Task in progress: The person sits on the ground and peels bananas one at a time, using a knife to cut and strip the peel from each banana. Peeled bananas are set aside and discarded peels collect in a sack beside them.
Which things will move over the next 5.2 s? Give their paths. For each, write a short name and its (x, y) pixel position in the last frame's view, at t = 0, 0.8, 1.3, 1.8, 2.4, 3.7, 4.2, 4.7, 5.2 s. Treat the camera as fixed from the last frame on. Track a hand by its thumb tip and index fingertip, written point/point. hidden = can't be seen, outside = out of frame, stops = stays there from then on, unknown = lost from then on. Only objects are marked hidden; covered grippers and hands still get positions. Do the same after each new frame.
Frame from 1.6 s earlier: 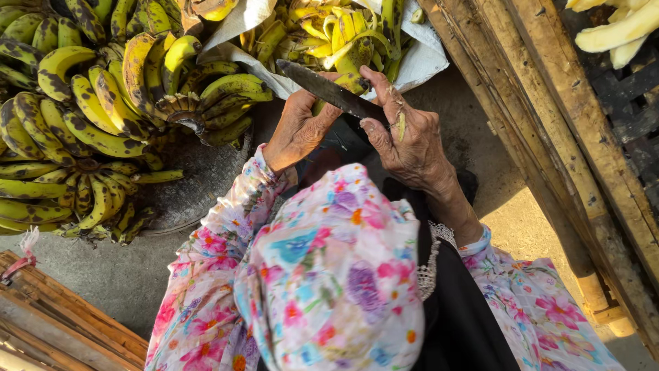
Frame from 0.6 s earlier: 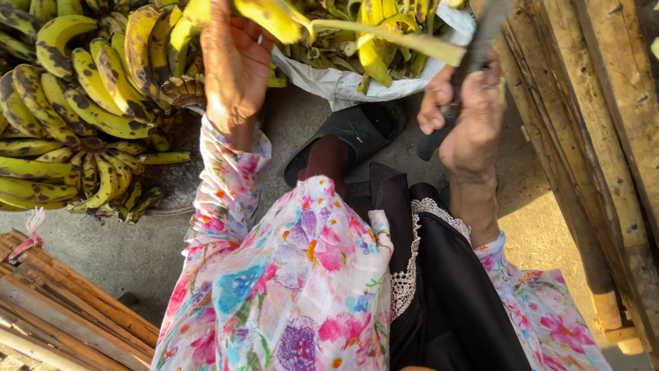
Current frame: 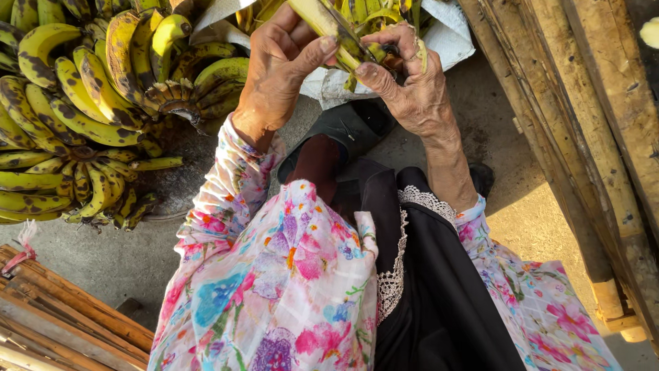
dark-handled knife: (379, 57) (434, 57) (424, 65) (409, 71) hidden (464, 84) (347, 91) (338, 97) (325, 93)
banana: (329, 29) (343, 45) (340, 61) (335, 81) (308, 62) (292, 51) (295, 49) (299, 47) (305, 57)
left hand: (329, 43)/(331, 6) (353, 69)/(345, 22) (347, 74)/(344, 26) (339, 82)/(344, 25) (256, 33)/(306, 14) (243, 9)/(271, 10) unknown
right hand: (355, 71)/(370, 45) (397, 54)/(406, 38) (369, 73)/(386, 48) (360, 93)/(381, 59) (381, 49)/(418, 31) (427, 73)/(418, 72) (361, 108)/(354, 83) (358, 112)/(352, 89) (351, 113)/(352, 95)

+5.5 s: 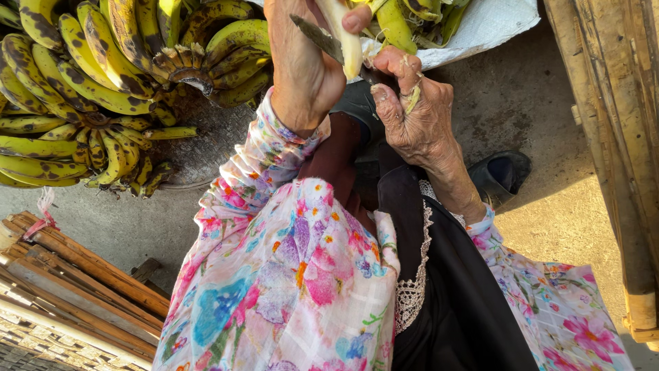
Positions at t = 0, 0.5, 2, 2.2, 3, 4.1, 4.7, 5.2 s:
dark-handled knife: (338, 52) (348, 36) hidden outside (448, 5) (377, 62) (380, 44) (431, 36)
banana: (343, 33) (370, 54) outside outside outside outside outside hidden
banana: (109, 49) (109, 49) hidden hidden hidden (373, 36) (362, 56) (347, 33)
left hand: outside outside/(363, 7) outside unknown
right hand: (373, 85)/(380, 60) (377, 75)/(390, 51) (469, 38)/(491, 10) (482, 30)/(492, 8) (448, 44)/(451, 27) (388, 84)/(411, 24) (404, 83)/(410, 37) (445, 67)/(435, 38)

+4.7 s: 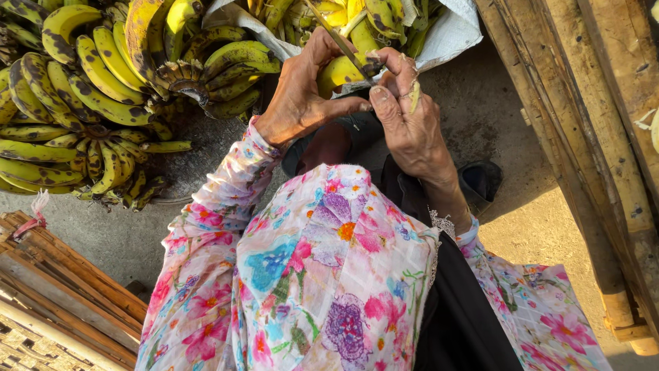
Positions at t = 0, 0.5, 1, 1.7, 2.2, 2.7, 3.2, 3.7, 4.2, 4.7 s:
dark-handled knife: (355, 60) (399, 54) (425, 50) (407, 49) (444, 52) (428, 58) (517, 50) (341, 62) (331, 74) (316, 54)
banana: (342, 72) (327, 52) (300, 22) (349, 45) (352, 55) (358, 65) (315, 50) (312, 39) (310, 28) (331, 50)
left hand: (367, 107)/(350, 52) (332, 63)/(328, 40) (251, 7)/outside (330, 36)/(346, 11) (365, 73)/(351, 13) (361, 83)/(362, 22) (303, 25)/(313, 1) unknown
right hand: (378, 92)/(381, 55) (411, 78)/(403, 56) (387, 71)/(401, 31) (382, 65)/(381, 60) (413, 55)/(401, 56) (376, 80)/(382, 68) (447, 30)/(456, 19) (365, 91)/(360, 61) (354, 98)/(351, 69) (350, 90)/(359, 60)

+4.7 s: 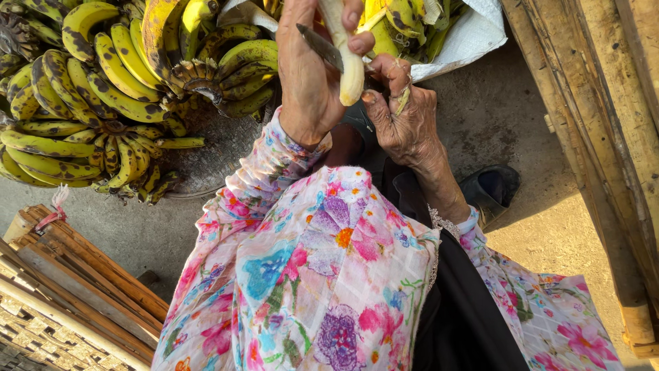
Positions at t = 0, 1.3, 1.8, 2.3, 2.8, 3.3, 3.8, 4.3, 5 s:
dark-handled knife: (332, 54) (432, 17) (421, 21) (441, 18) (455, 15) (436, 21) (383, 44) (379, 59) (449, 14)
banana: (347, 49) (391, 58) hidden hidden hidden outside stops
banana: (118, 72) (118, 72) (118, 72) (102, 86) (85, 99) (69, 113) (347, 31) (364, 69) (387, 19)
left hand: outside/(328, 3) (405, 33)/(411, 2) outside unknown
right hand: (365, 91)/(375, 61) (430, 50)/(456, 25) (460, 46)/(481, 28) (440, 53)/(446, 41) (450, 55)/(452, 46) (434, 55)/(433, 41) (403, 81)/(405, 30) (399, 93)/(411, 47) (459, 36)/(454, 23)

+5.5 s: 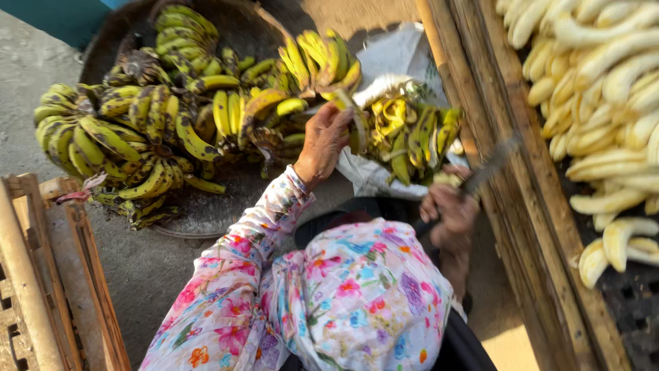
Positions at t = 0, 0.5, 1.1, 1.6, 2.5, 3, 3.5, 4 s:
dark-handled knife: (474, 182) (433, 174) (438, 183) (450, 191) (382, 177) (377, 177) (370, 162) (395, 182)
banana: (348, 113) (396, 160) (398, 155) (386, 165) (370, 136) (380, 147) (388, 165) (390, 170)
left hand: (349, 107)/(351, 102) (392, 158)/(400, 145) (402, 177)/(403, 138) (385, 171)/(401, 142) (339, 97)/(357, 104) (352, 104)/(371, 117) (374, 121)/(388, 142) (375, 129)/(398, 146)
right hand: (438, 189)/(446, 166) (410, 177)/(410, 170) (401, 187)/(417, 173) (415, 183)/(417, 179) (392, 196)/(391, 179) (386, 194)/(390, 179) (381, 192)/(395, 179) (384, 185)/(403, 169)

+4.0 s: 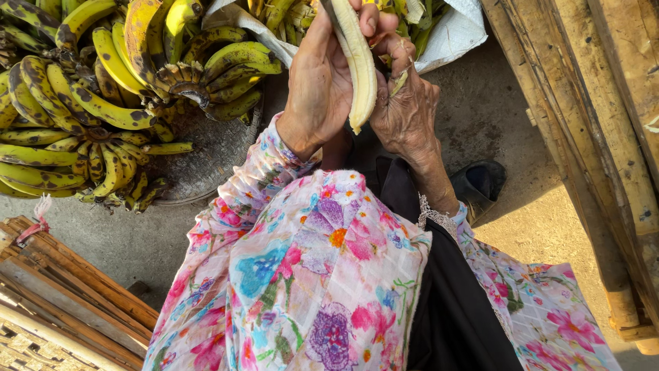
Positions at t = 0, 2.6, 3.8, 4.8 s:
dark-handled knife: (379, 62) (447, 25) (363, 68) (454, 58)
banana: (115, 61) hidden (340, 67) (293, 15)
left hand: outside/(361, 12) (131, 34)/(115, 41) (357, 78)/(356, 42) outside
right hand: (365, 72)/(385, 36) (417, 44)/(417, 32) (379, 88)/(387, 32) (430, 80)/(426, 52)

